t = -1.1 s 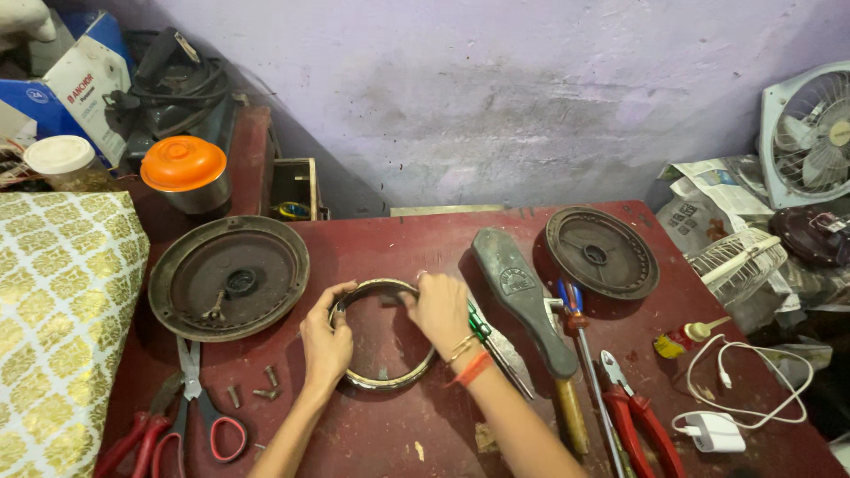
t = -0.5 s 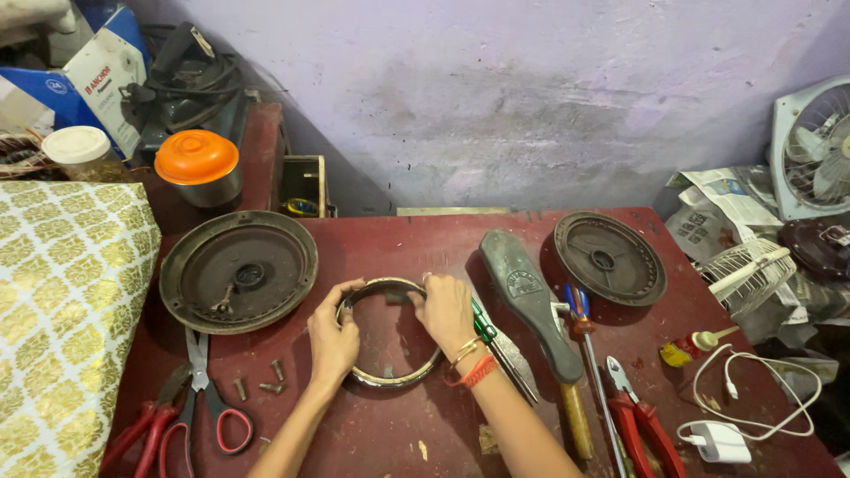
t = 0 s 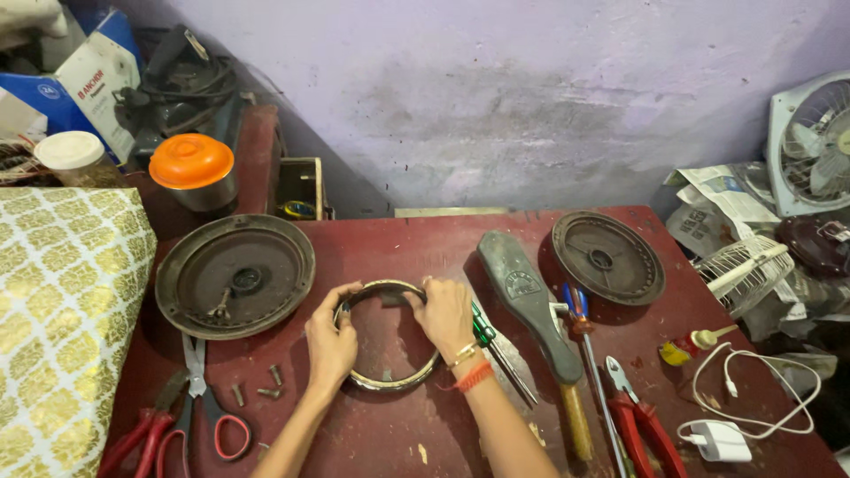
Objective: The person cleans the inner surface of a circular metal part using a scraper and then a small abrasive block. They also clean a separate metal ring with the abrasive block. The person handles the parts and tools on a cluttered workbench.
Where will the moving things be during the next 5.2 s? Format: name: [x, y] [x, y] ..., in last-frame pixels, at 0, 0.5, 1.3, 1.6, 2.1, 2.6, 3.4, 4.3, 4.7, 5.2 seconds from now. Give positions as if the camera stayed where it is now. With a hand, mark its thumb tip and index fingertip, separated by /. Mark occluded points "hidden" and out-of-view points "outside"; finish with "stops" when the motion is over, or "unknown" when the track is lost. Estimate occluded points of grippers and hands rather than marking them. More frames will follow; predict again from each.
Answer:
small dark abrasive block: [394, 300] [372, 300] [376, 298] [368, 302] [404, 305] [377, 307] [388, 300] [367, 302] [390, 296] [406, 299]
left hand: [341, 311]/[354, 282] [345, 303]/[349, 280] [340, 324]/[350, 279] [347, 324]/[349, 280] [349, 327]/[345, 283] [351, 324]/[342, 279] [348, 321]/[342, 283] [349, 308]/[344, 270] stops
right hand: [408, 294]/[426, 295] [384, 291]/[416, 291] [386, 291]/[407, 280] [374, 291]/[387, 264] [419, 303]/[422, 254] [379, 295]/[372, 253] [399, 292]/[401, 270] [374, 290]/[378, 269] [395, 283]/[401, 248] [417, 293]/[420, 257]

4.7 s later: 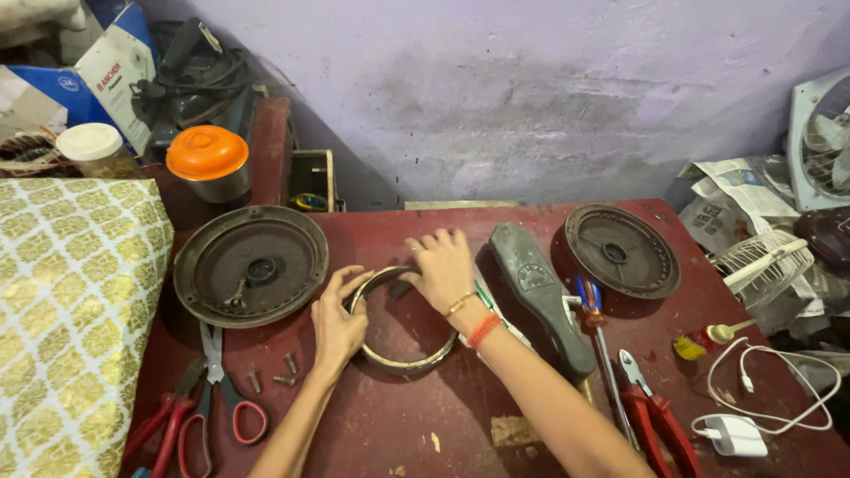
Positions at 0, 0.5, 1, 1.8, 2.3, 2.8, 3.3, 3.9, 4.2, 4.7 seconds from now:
small dark abrasive block: [400, 288] [416, 291] [400, 290] [416, 290] [408, 289] [434, 291] [416, 293] [429, 289] [376, 277] [389, 280]
left hand: [360, 301]/[358, 269] [362, 298]/[355, 267] [357, 300]/[352, 272] [360, 298]/[355, 276] [360, 299]/[356, 277] [360, 299]/[358, 274] [377, 300]/[372, 271] [425, 286]/[424, 267] [375, 276]/[359, 272] [384, 278]/[362, 280]
right hand: [404, 276]/[410, 241] [427, 285]/[430, 250] [408, 281]/[421, 260] [428, 284]/[441, 255] [419, 281]/[428, 263] [447, 284]/[440, 266] [435, 297]/[427, 281] [464, 282]/[457, 263] [444, 297]/[449, 267] [446, 314]/[442, 271]

